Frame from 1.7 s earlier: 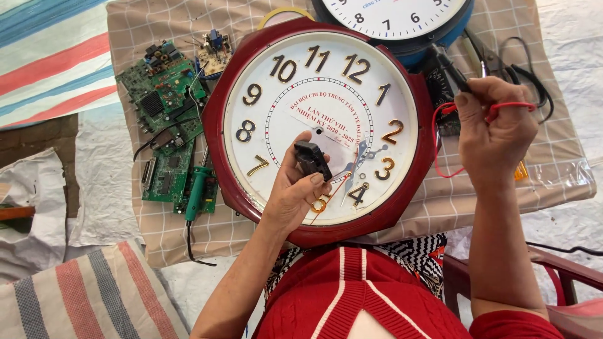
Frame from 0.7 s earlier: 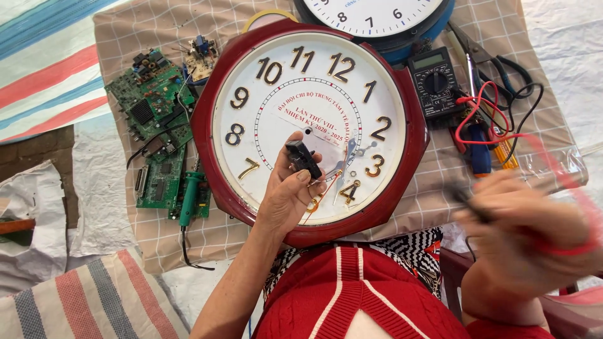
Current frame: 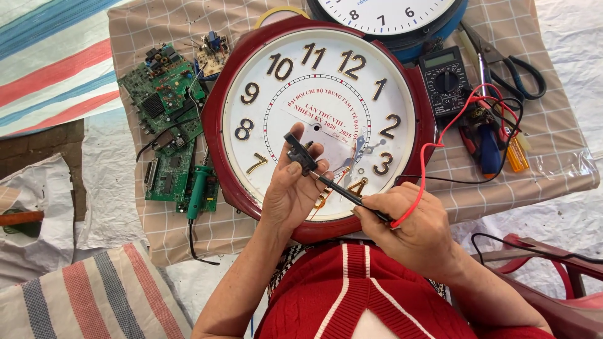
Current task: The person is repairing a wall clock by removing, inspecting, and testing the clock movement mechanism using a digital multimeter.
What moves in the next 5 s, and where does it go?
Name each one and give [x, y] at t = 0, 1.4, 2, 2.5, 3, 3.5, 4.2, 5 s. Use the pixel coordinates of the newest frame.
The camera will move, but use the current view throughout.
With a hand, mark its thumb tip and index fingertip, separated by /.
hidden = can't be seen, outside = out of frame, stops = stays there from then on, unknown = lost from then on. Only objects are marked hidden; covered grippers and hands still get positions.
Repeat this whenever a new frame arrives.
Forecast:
black clock movement mechanism: [301, 153] [293, 148] [290, 146] [281, 143] [283, 145] [289, 142] [291, 149] [294, 147]
red and black test probes: [354, 198] [334, 195] [340, 187] [520, 101] [472, 52] [464, 53] [484, 56] [489, 55]
left hand: [299, 167]/[300, 126] [293, 163]/[291, 127] [296, 163]/[280, 129] [285, 155]/[279, 141] [286, 157]/[280, 145] [290, 154]/[286, 144] [296, 158]/[282, 134] [296, 155]/[277, 128]
right hand: [360, 205]/[365, 203] [334, 204]/[343, 201] [344, 198]/[349, 192] [505, 103]/[498, 106] [448, 75]/[459, 70] [442, 83]/[445, 78] [465, 86]/[476, 83] [469, 89]/[479, 84]

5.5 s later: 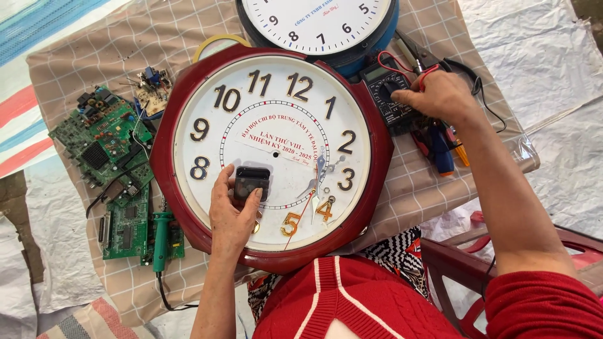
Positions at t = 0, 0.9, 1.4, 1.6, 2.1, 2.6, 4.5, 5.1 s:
red and black test probes: [419, 72] [399, 72] [383, 70] [393, 70] [398, 92] [448, 48] hidden outside
black digital multimeter: [389, 94] [387, 96] [381, 91] [383, 92] [388, 100] [410, 67] outside outside
right hand: [391, 98]/[407, 94] [373, 89]/[385, 92] [375, 103]/[369, 89] [392, 97]/[384, 92] [393, 120]/[397, 119] [447, 70]/[443, 69] outside [431, 4]/[429, 5]

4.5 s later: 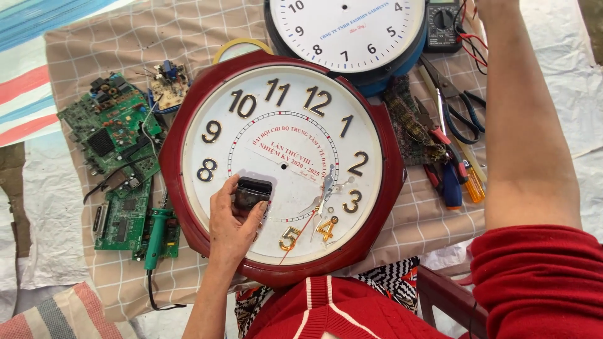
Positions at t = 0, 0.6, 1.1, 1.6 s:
black clock movement mechanism: [252, 194] [253, 196] [252, 195] [268, 190]
left hand: [264, 205]/[234, 176] [261, 206]/[237, 178] [260, 206]/[237, 178] [277, 206]/[252, 174]
right hand: [434, 17]/[443, 8] [457, 35]/[455, 36] [420, 51]/[422, 40] [410, 60]/[405, 55]

